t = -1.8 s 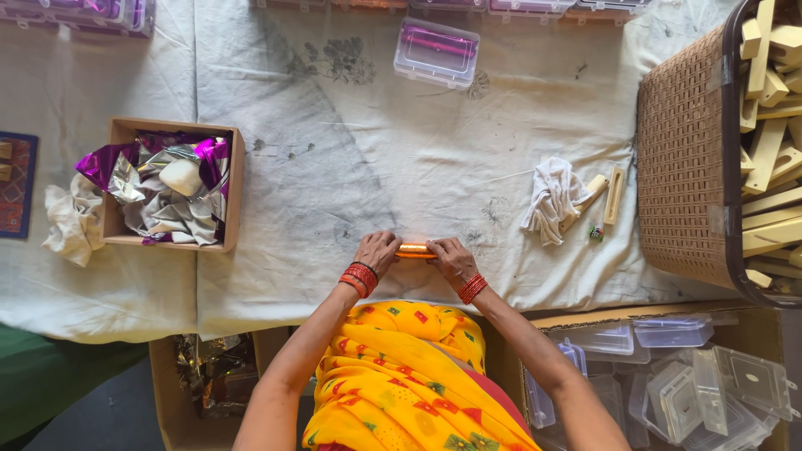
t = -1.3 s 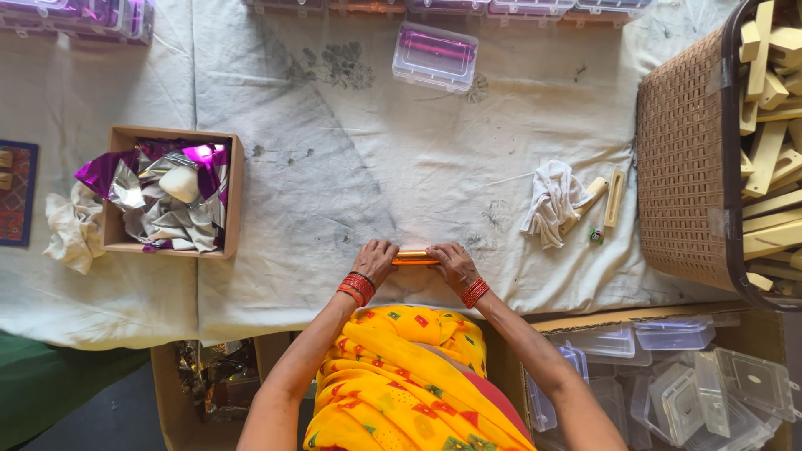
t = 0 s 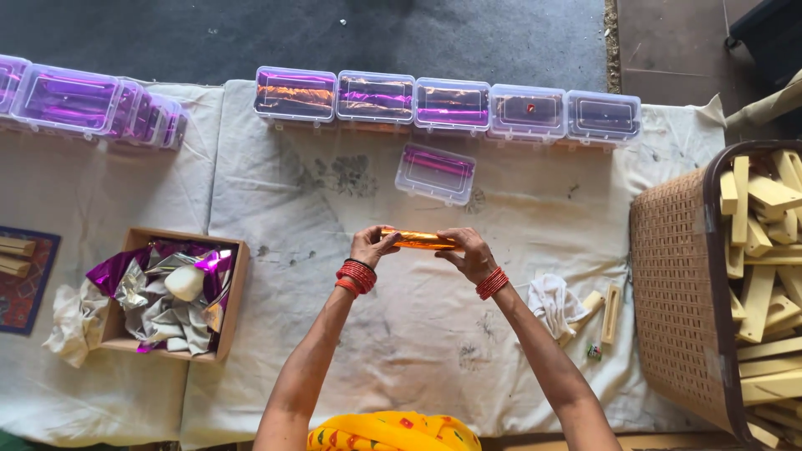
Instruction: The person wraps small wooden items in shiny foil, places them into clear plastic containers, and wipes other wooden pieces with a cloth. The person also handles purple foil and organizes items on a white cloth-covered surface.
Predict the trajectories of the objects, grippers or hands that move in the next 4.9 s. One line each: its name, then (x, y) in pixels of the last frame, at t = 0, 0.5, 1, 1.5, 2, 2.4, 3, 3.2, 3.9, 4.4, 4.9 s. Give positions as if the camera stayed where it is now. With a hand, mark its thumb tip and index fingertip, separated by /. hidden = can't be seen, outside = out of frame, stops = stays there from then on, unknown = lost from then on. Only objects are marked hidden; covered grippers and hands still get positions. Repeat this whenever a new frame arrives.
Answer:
orange foil-wrapped stick: (419, 239) (412, 238) (428, 202) (437, 192) (427, 194) (427, 195) (422, 188) (426, 183) (431, 181) (428, 180) (430, 173)
left hand: (395, 232)/(395, 228) (383, 230)/(384, 230) (404, 193)/(403, 195) (412, 187)/(408, 190) (409, 195)/(408, 192) (406, 186)/(397, 186) (403, 166)/(398, 175) (405, 178)/(409, 173) (413, 186)/(411, 187) (405, 189)/(404, 192) (400, 186)/(403, 186)
right hand: (438, 253)/(442, 231) (451, 211)/(450, 201) (466, 184)/(469, 179) (468, 190)/(473, 197) (440, 202)/(438, 192) (447, 202)/(445, 205) (446, 196)/(438, 181) (450, 196)/(442, 180) (448, 199)/(441, 194) (445, 198)/(445, 193) (455, 185)/(453, 180)

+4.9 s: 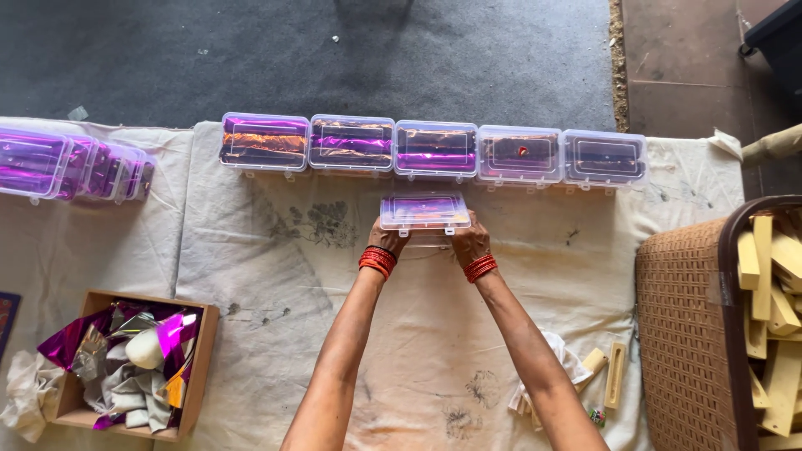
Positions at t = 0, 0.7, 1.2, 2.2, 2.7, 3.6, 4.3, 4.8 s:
orange foil-wrapped stick: (426, 220) (442, 225) stops
clear plastic lidded container: (425, 217) (443, 223) stops
white wiping cloth: (553, 368) (553, 368) (553, 368) (553, 368) (561, 372) (513, 369) stops
cream slotted wooden piece: (588, 368) (588, 368) (588, 368) (588, 368) (507, 372) (384, 377) (378, 385) (381, 388)
left hand: (397, 226)/(400, 226) (393, 298)/(379, 263) (400, 376)/(391, 339) (381, 405)/(380, 378) (379, 401)/(381, 376) (401, 385)/(397, 380) (395, 392)/(386, 387) (397, 394)/(388, 388)
right hand: (456, 225)/(454, 221) (453, 283)/(464, 255) (431, 278)/(440, 242) (591, 386)/(595, 370) (563, 382)/(596, 369) (698, 440)/(727, 430) (789, 443)/outside (767, 395)/(800, 356)

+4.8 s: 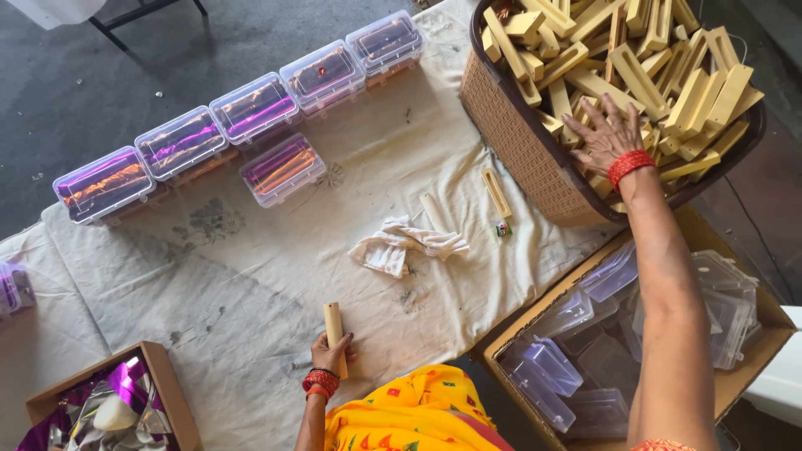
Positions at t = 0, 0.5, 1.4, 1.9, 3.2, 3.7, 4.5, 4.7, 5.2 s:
white wiping cloth: (402, 246) (402, 246) (402, 246) (402, 246) (402, 246) (402, 246) (409, 248) (414, 241) (331, 358)
cream slotted wooden piece: (336, 338) (340, 338) (345, 333) (356, 284) (348, 299) (345, 298) (349, 306) (347, 301) (339, 311)
brown slotted wooden piece: (614, 45) (614, 45) (632, 57) (447, 180) (347, 308) (341, 309) (347, 314) (350, 314) (333, 327)
left hand: (350, 333)/(343, 335) (354, 335)/(347, 335) (348, 323)/(355, 329) (341, 283)/(363, 270) (350, 295)/(352, 283) (346, 295)/(348, 283) (356, 310)/(343, 299) (354, 303)/(340, 294) (319, 308)/(342, 291)
right hand: (569, 153)/(563, 112) (600, 141)/(564, 112) (635, 85)/(652, 94) (484, 202)/(472, 202) (381, 315)/(373, 309) (376, 313)/(368, 303) (394, 262)/(390, 228) (416, 247)/(401, 230) (360, 342)/(344, 340)

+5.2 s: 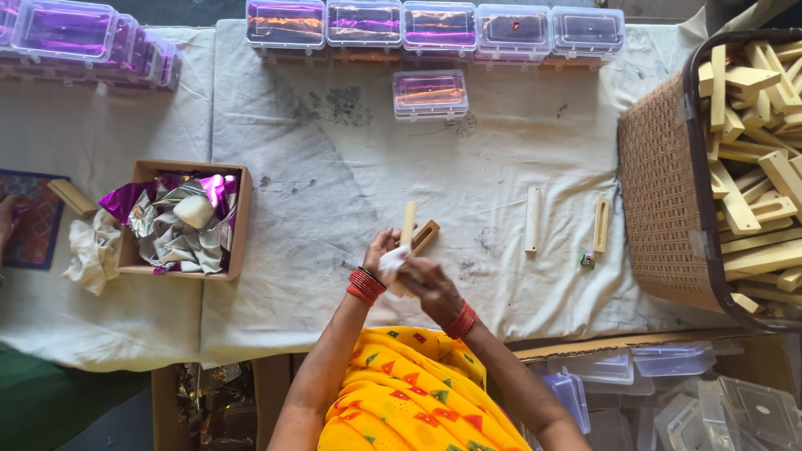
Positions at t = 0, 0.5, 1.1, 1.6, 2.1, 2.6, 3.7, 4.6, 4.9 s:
white wiping cloth: (395, 264) (410, 229) (379, 260) (375, 262) (396, 230) (422, 206) (416, 226) (378, 273) (415, 203)
cream slotted wooden piece: (406, 238) (402, 243) (401, 230) (401, 229) (398, 249) (410, 261) (408, 259) (393, 230) (408, 254)
left hand: (390, 227)/(415, 225) (391, 231)/(402, 222) (373, 212)/(405, 215) (356, 208)/(403, 213) (360, 213)/(404, 218) (395, 230)/(418, 228) (401, 238)/(415, 226) (384, 225)/(389, 205) (402, 237)/(409, 220)
right hand: (416, 271)/(407, 260) (413, 238)/(405, 223) (395, 272)/(375, 260) (387, 279)/(382, 256) (407, 256)/(397, 235) (427, 231)/(426, 202) (425, 247)/(418, 221) (395, 287)/(380, 272) (430, 225)/(424, 198)

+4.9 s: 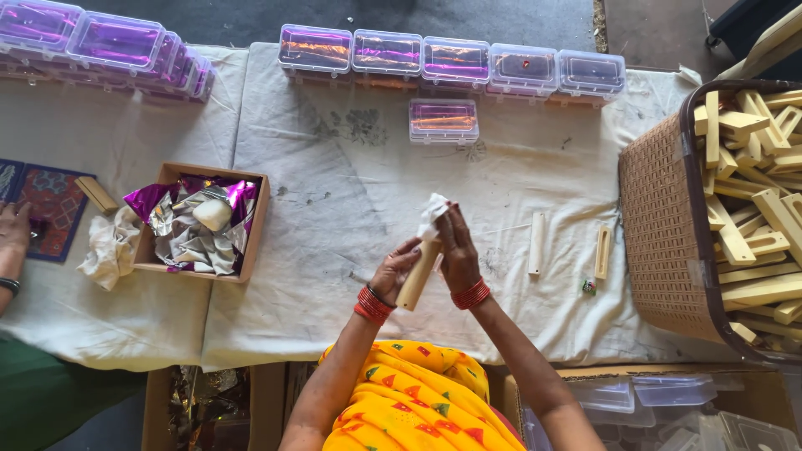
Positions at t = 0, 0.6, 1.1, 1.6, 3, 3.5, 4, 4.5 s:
white wiping cloth: (432, 215) (409, 229) (418, 223) (429, 216) (394, 266) (422, 231) (429, 252) (426, 254)
cream slotted wooden piece: (420, 269) (407, 265) (413, 264) (418, 264) (407, 241) (422, 257) stops
left hand: (415, 252)/(422, 237) (380, 231)/(406, 228) (372, 223)/(419, 225) (403, 230)/(425, 232) (395, 232)/(407, 225) (408, 237)/(429, 228) (416, 230)/(436, 227) (413, 233)/(429, 226)
right hand: (444, 240)/(441, 211) (422, 253)/(402, 241) (428, 245)/(413, 228) (432, 236)/(427, 212) (413, 274)/(403, 255) (437, 253)/(435, 225) (446, 252)/(431, 237) (431, 257)/(427, 243)

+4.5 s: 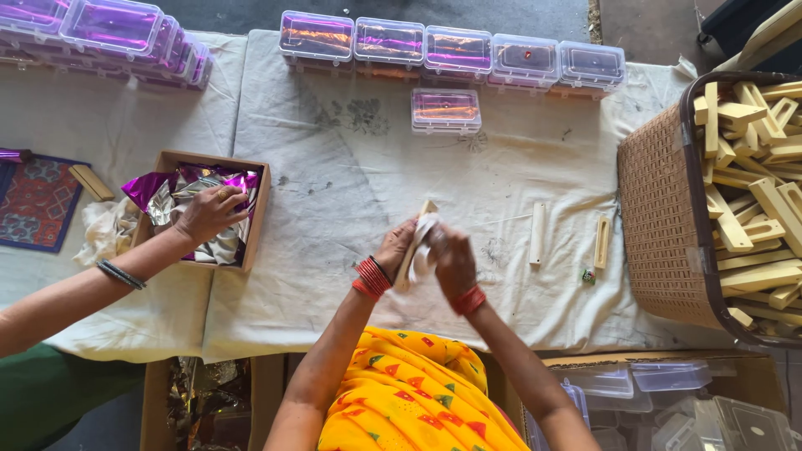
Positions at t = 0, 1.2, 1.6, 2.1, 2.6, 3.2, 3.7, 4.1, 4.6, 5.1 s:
white wiping cloth: (424, 244) (421, 237) (393, 270) (403, 258) (427, 221) (432, 224) (438, 214) (396, 249) (413, 251) (445, 237)
cream slotted wooden piece: (415, 246) (413, 249) (400, 232) (413, 229) (414, 241) (417, 229) (418, 243) (406, 219) (417, 215) (423, 238)
left hand: (410, 223)/(426, 216) (409, 228)/(418, 216) (389, 214)/(398, 199) (403, 217)/(413, 198) (411, 208)/(426, 194) (413, 212)/(427, 208) (419, 218)/(438, 208) (387, 203)/(408, 203) (409, 211)/(419, 197) (415, 224)/(425, 211)
right hand: (428, 248)/(424, 233) (434, 240)/(420, 226) (408, 288)/(395, 266) (419, 273)/(411, 248) (436, 223)/(439, 196) (434, 231)/(437, 210) (434, 219)/(448, 189) (406, 264)/(398, 244) (408, 271)/(427, 234) (426, 249)/(440, 222)

